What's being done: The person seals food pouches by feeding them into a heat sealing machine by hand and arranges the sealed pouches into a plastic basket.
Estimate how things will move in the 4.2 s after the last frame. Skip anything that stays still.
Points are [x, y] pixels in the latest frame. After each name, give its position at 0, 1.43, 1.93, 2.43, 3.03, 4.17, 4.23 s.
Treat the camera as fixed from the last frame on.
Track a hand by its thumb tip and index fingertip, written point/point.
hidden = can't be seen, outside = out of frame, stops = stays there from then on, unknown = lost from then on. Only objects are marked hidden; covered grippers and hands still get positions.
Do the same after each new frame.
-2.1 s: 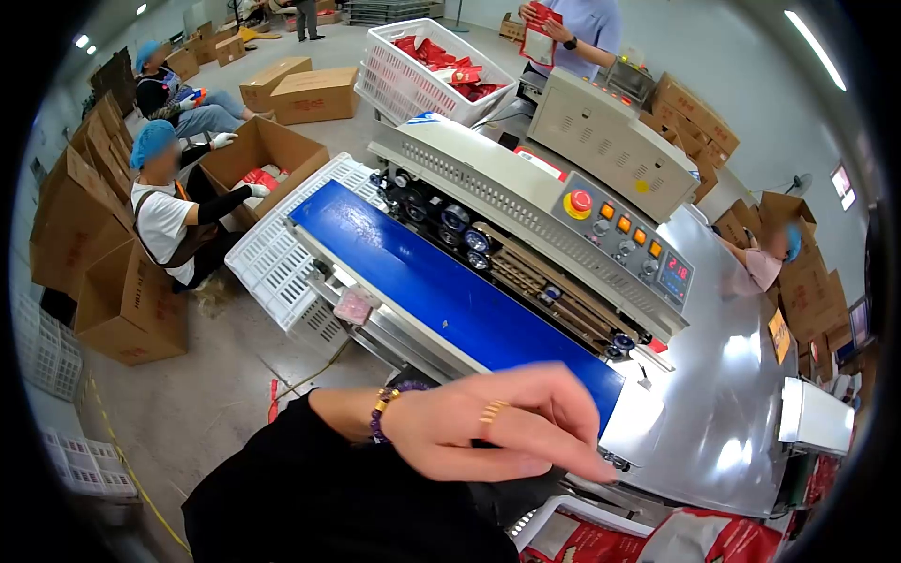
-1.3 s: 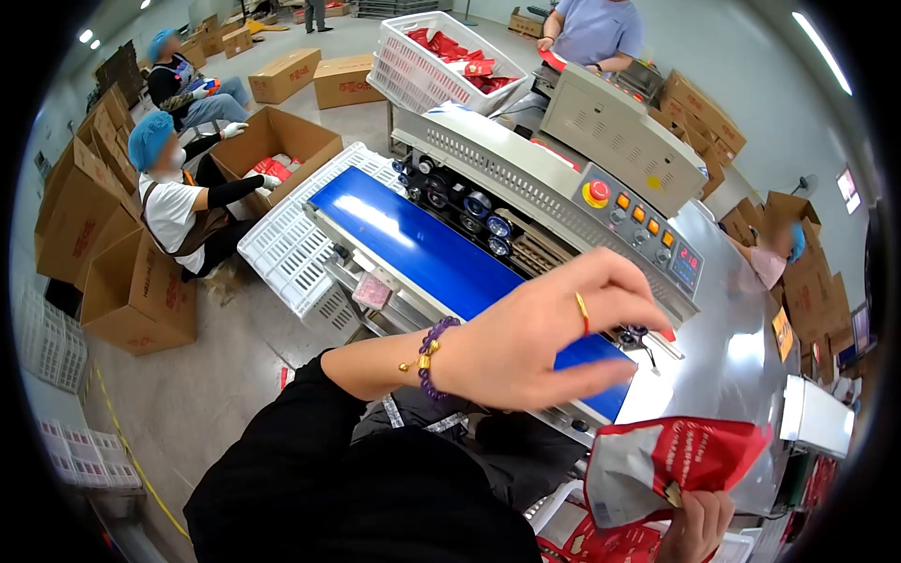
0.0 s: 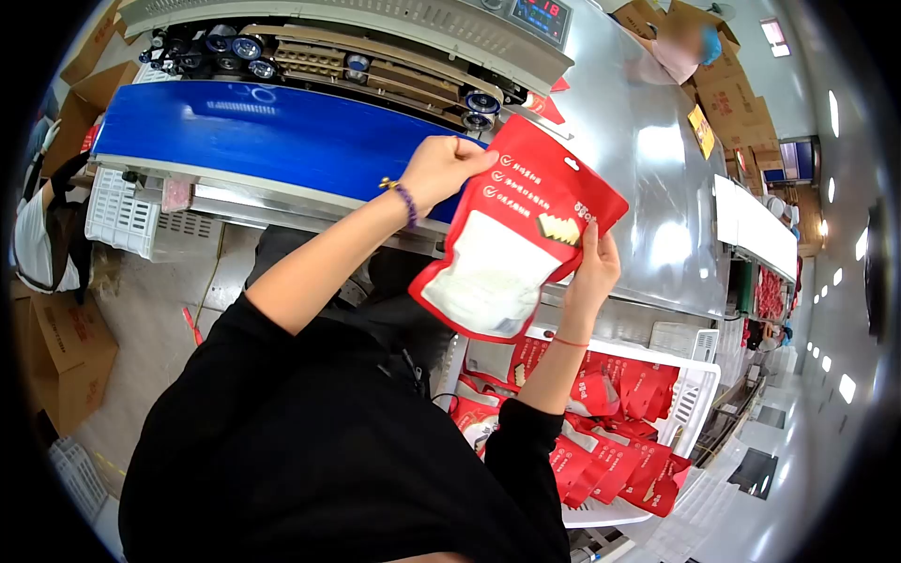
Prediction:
red snack pouch: [515, 232] [189, 138] [189, 138] [189, 138] [189, 138] hidden hidden
red snack pouch: [566, 462] [566, 462] [566, 462] [550, 458] [540, 456] [472, 255] [489, 258]

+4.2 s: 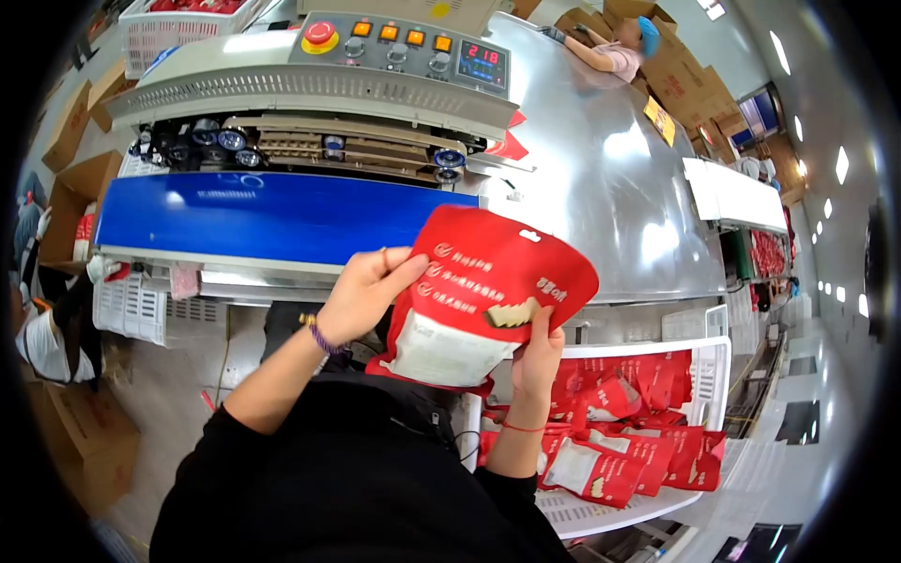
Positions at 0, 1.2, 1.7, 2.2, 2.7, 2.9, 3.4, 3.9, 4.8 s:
red snack pouch: [481, 300] [393, 237] [206, 200] [206, 200] [206, 200] [206, 200] [206, 200] hidden hidden
red snack pouch: [588, 472] [588, 472] [588, 472] [618, 420] [434, 315] [422, 283] [461, 292] [509, 257] [408, 259]
left hand: [424, 256]/[433, 258] [283, 186]/[294, 196] [442, 353]/[448, 361] [457, 370]/[467, 354] [406, 343]/[405, 297] [383, 335]/[386, 281] [425, 264]/[415, 277] [478, 187]/[476, 196] [171, 555]/outside
right hand: [540, 299]/[524, 292] [456, 184]/[464, 195] [626, 422]/[635, 423] [630, 418]/[638, 416] [504, 336]/[518, 306] [491, 307]/[548, 258] [543, 297]/[543, 287] [571, 225]/[585, 232] [620, 367]/[606, 365]

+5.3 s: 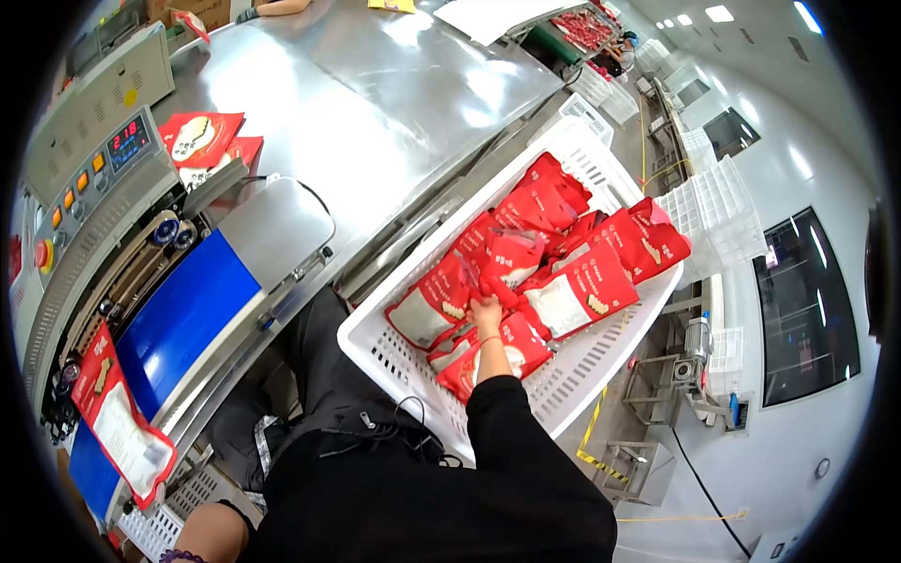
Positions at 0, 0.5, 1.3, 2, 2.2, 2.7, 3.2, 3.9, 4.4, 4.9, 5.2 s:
red snack pouch: [426, 306] [446, 301] [214, 383] [281, 271] [265, 243] [266, 253] [240, 277] [130, 403] stops
red snack pouch: [486, 363] [486, 363] [486, 363] [486, 363] [486, 363] [486, 363] [486, 363] [486, 363] [486, 363] [499, 361] [469, 342]

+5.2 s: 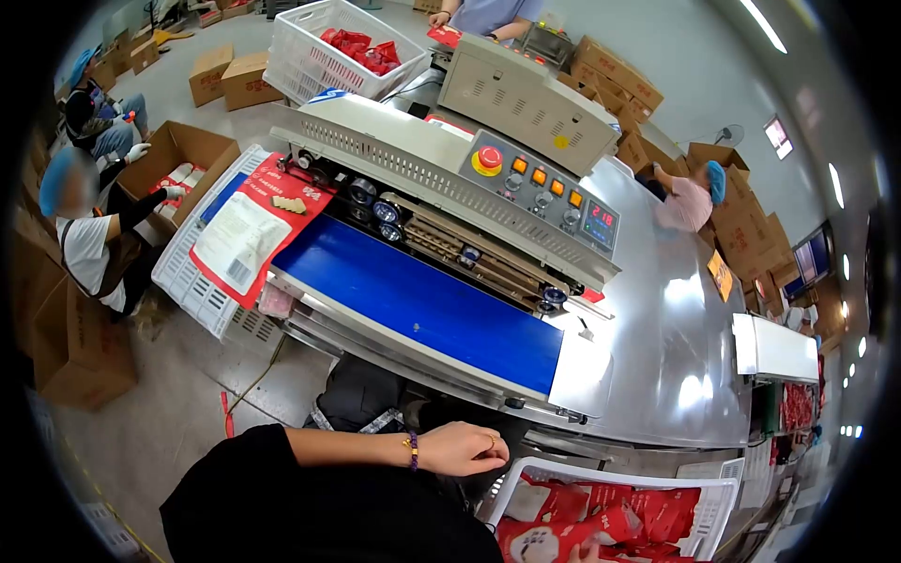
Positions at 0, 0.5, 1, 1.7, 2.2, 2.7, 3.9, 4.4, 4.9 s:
red snack pouch: [552, 540] [511, 471] [518, 416] [572, 382] [525, 356] [442, 325] stops
left hand: [500, 460]/[500, 455] [517, 487]/[546, 446] [513, 407]/[522, 375] [558, 320]/[551, 328] [496, 285]/[483, 298] [291, 355]/[295, 368] unknown
right hand: [575, 550]/[588, 545] [578, 485]/[587, 486] [542, 425]/[565, 408] [623, 363]/[627, 368] [580, 322]/[590, 341] [521, 383]/[534, 390] unknown

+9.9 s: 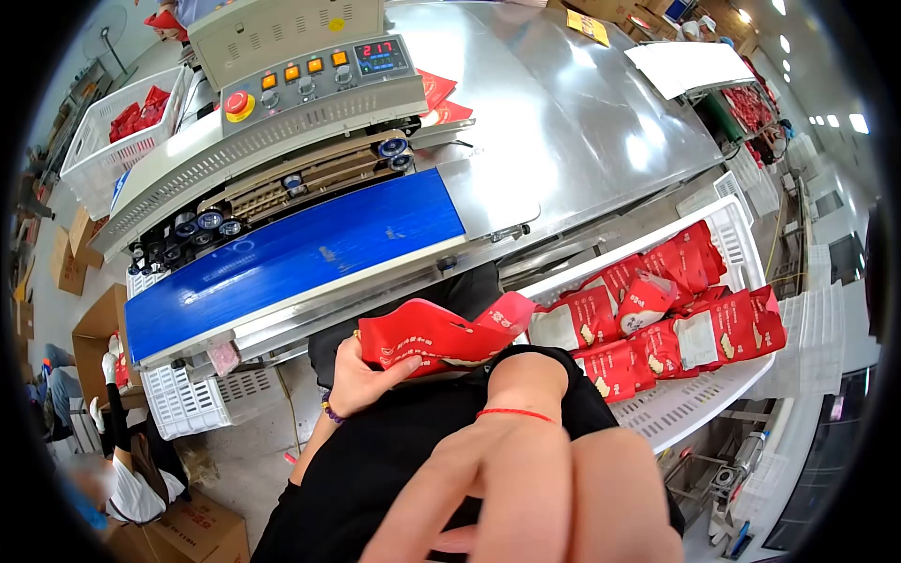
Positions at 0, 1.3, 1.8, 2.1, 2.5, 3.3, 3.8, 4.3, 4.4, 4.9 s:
red snack pouch: [439, 336] [390, 276] [357, 252] [427, 213] [307, 282] [342, 331] [309, 357] [370, 242] [395, 233] [462, 199]
left hand: [416, 359]/[408, 335] [379, 330]/[365, 304] [396, 287]/[378, 250] [227, 461]/[358, 263] outside/[272, 517] [374, 269]/[365, 279] [344, 274]/[347, 295] [372, 221]/[365, 232] [389, 206]/[388, 220] [419, 161]/[420, 171]
right hand: outside [558, 209]/[528, 190] [462, 255]/[461, 229] [461, 250]/[462, 230] [435, 275]/[431, 264] [478, 233]/[470, 228] [440, 250]/[435, 236] [489, 206]/[485, 203] [501, 195]/[496, 195] [521, 146]/[540, 148]

